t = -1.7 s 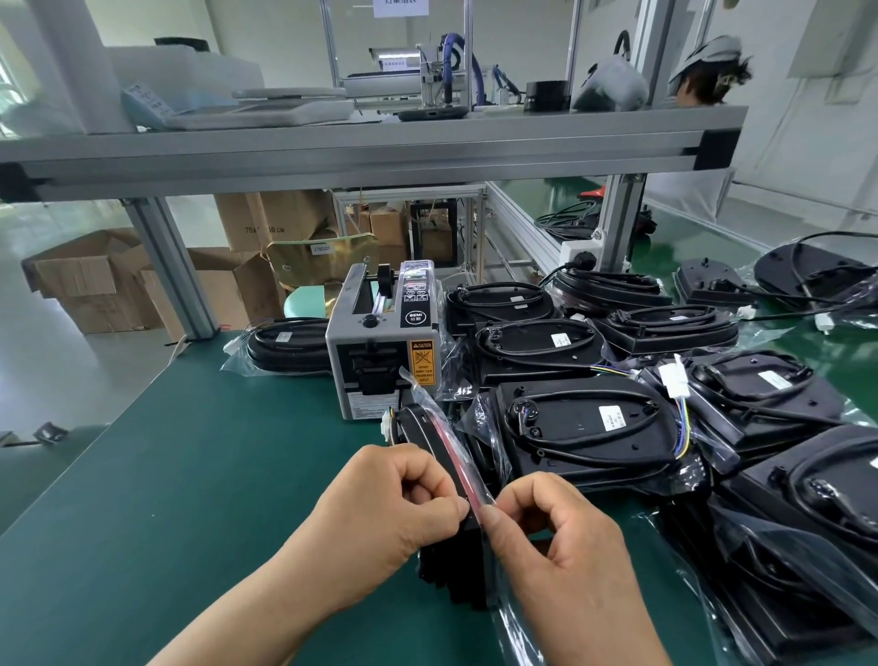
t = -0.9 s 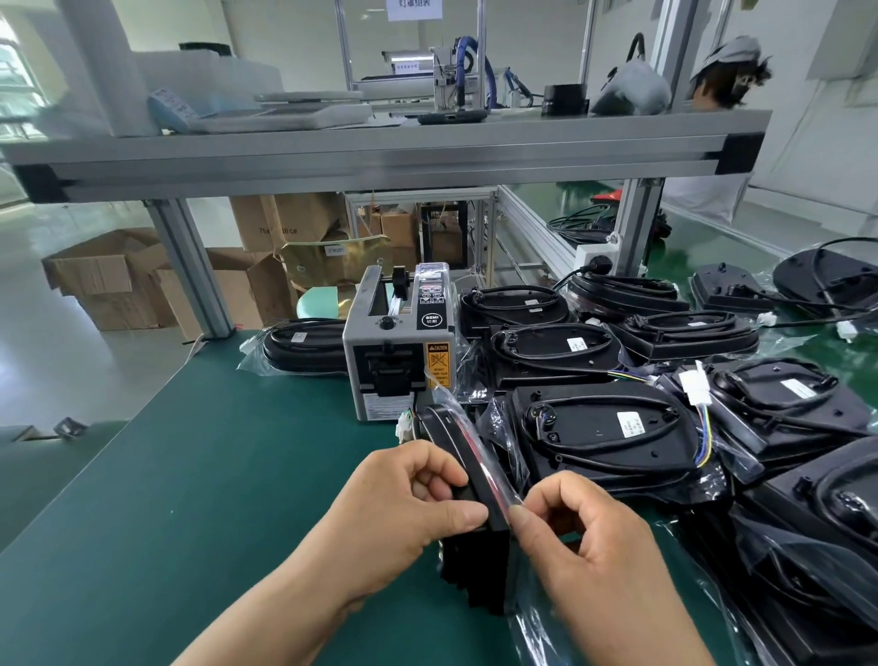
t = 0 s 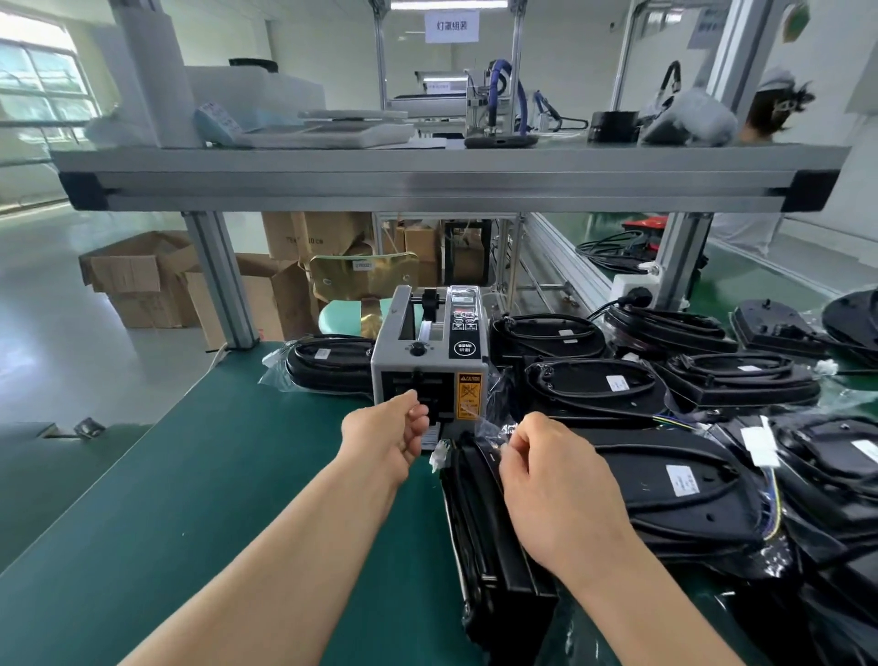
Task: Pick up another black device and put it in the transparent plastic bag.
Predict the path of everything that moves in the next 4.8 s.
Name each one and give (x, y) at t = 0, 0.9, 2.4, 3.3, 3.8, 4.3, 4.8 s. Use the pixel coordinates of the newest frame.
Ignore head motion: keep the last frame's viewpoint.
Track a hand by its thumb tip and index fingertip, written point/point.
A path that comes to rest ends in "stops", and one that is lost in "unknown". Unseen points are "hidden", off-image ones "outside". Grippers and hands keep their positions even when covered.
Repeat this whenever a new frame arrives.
black device with cable in clear plastic bag: (497, 542) (502, 556) (496, 562) (514, 487) (522, 526) (523, 528) (515, 540)
small piece of black tape: hidden hidden hidden hidden hidden (432, 401) (487, 460)
left hand: (417, 394)/(420, 405) (492, 446)/(476, 456) (471, 449)/(472, 446) (391, 411)/(394, 416) (418, 394)/(414, 398) (437, 397)/(426, 406) (493, 458)/(477, 474)
right hand: (511, 432)/(517, 458) (520, 431)/(521, 462) (454, 442)/(503, 444) (504, 483)/(523, 415) (482, 542)/(530, 465) (475, 548)/(525, 462) (472, 571)/(507, 468)

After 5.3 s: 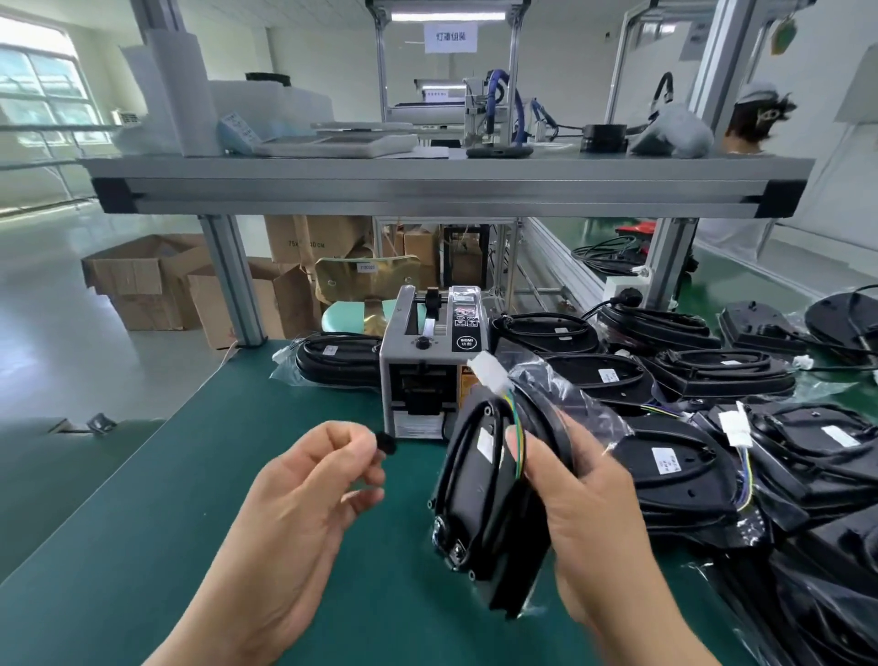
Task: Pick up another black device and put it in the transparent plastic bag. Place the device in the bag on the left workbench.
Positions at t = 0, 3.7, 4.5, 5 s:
black device with cable in clear plastic bag: (501, 494) (242, 354) stops

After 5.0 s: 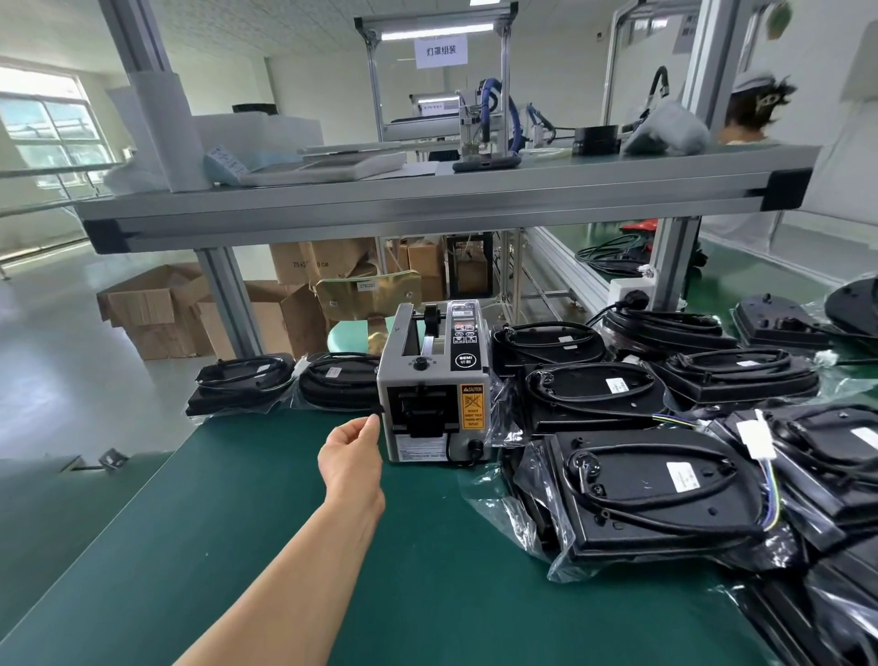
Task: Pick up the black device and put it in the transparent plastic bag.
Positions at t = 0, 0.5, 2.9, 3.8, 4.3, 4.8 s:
black device with cable in clear plastic bag: (654, 490) (654, 490) hidden (551, 595) stops

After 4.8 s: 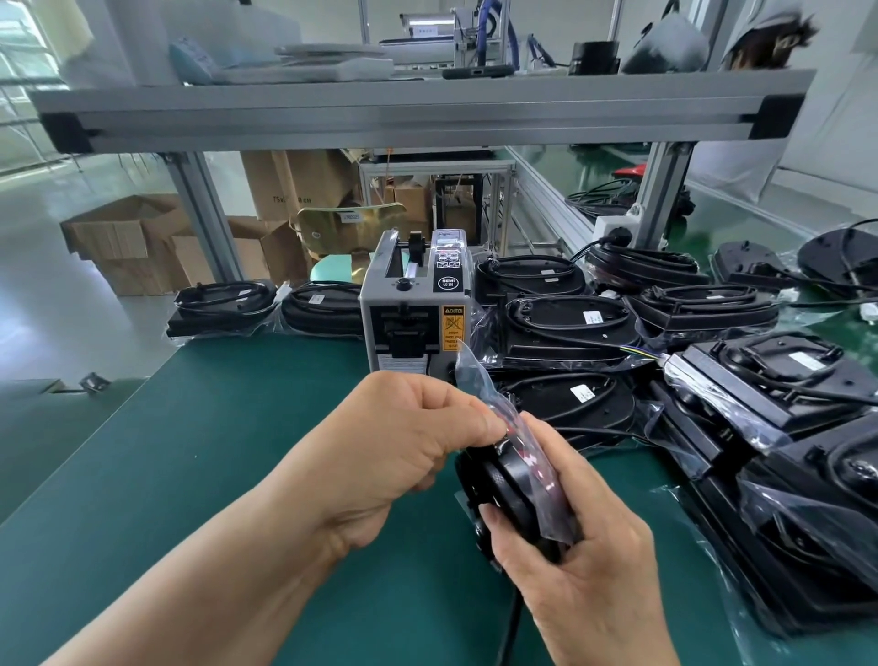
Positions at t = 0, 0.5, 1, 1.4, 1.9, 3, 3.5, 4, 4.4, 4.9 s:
black device with cable in clear plastic bag: (516, 488) (517, 487) (516, 486) (512, 480) (501, 474) (470, 473) (474, 474) (478, 474) (481, 475) (484, 480)
left hand: (511, 426)/(504, 441) (507, 423)/(505, 440) (494, 418)/(486, 407) (504, 413)/(482, 397) (491, 411)/(462, 392) (518, 601)/(469, 564) unknown
right hand: (479, 529)/(521, 420) (481, 526)/(523, 417) (482, 525)/(520, 417) (473, 530)/(518, 406) (461, 524)/(488, 417) (469, 500)/(498, 444) unknown

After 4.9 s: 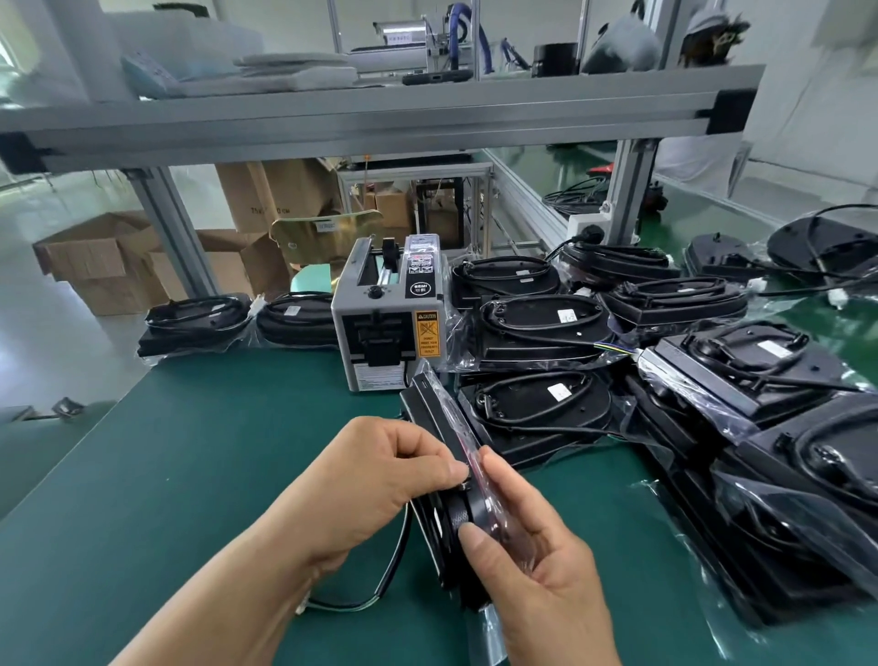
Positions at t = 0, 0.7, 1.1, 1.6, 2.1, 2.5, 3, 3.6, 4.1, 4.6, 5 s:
small piece of black tape: hidden hidden hidden hidden hidden hidden hidden (385, 333) (426, 375) (442, 383) hidden
left hand: (467, 470)/(459, 482) (481, 465)/(461, 477) (471, 470)/(438, 446) (478, 497)/(442, 453) (475, 519)/(445, 452) (472, 530)/(442, 465) (370, 349)/(371, 354) (383, 333)/(377, 338) (419, 375)/(417, 388) (442, 380)/(431, 394) (446, 377)/(430, 390)
right hand: (452, 547)/(469, 466) (453, 549)/(470, 465) (451, 550)/(468, 465) (452, 553)/(466, 466) (443, 544)/(470, 464) (400, 408)/(414, 383) (448, 407)/(442, 415) (443, 399)/(439, 404) (454, 387)/(447, 416) (468, 383)/(451, 394) (470, 380)/(450, 396)

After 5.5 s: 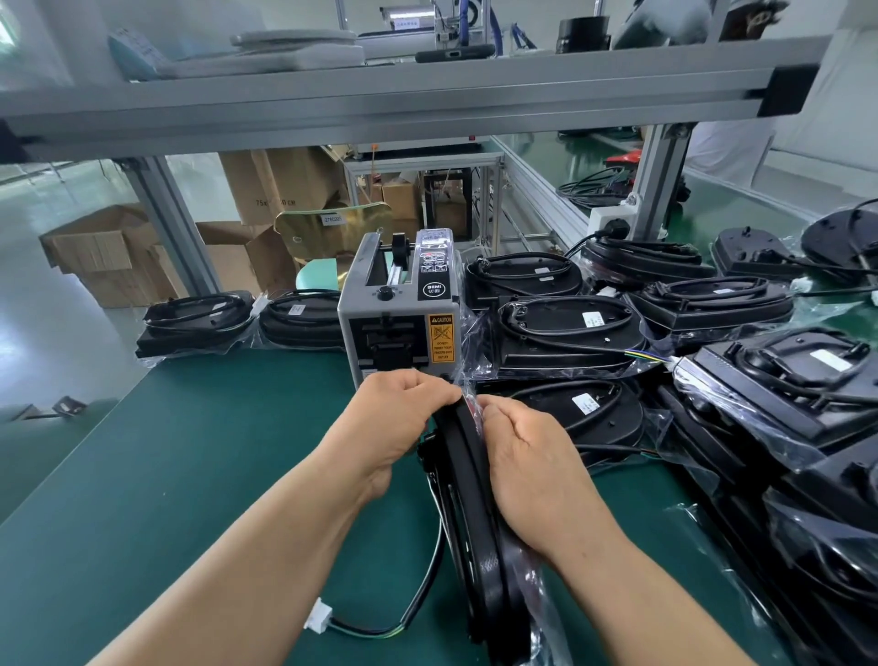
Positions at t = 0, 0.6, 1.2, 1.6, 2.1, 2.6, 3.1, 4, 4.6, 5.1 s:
black device with cable in clear plastic bag: (483, 522) (485, 529) (522, 569) (508, 506) (518, 501) (519, 516) (513, 543) (501, 517) (506, 530) (510, 539)
small piece of black tape: hidden hidden hidden hidden (389, 328) (401, 429) (516, 471) hidden hidden hidden
left hand: (462, 389)/(456, 403) (470, 405)/(461, 400) (446, 399)/(478, 411) (385, 353)/(382, 361) (388, 337)/(381, 339) (395, 430)/(387, 457) (512, 463)/(502, 499) (508, 463)/(483, 475) (511, 513)/(489, 529) (528, 549)/(509, 558)
right hand: (485, 402)/(463, 436) (461, 390)/(447, 447) (492, 449)/(469, 421) (509, 481)/(514, 394) (501, 483)/(537, 398) (597, 451)/(536, 405) (628, 446)/(537, 420) (618, 460)/(538, 407) (617, 470)/(536, 413) (630, 461)/(547, 418)

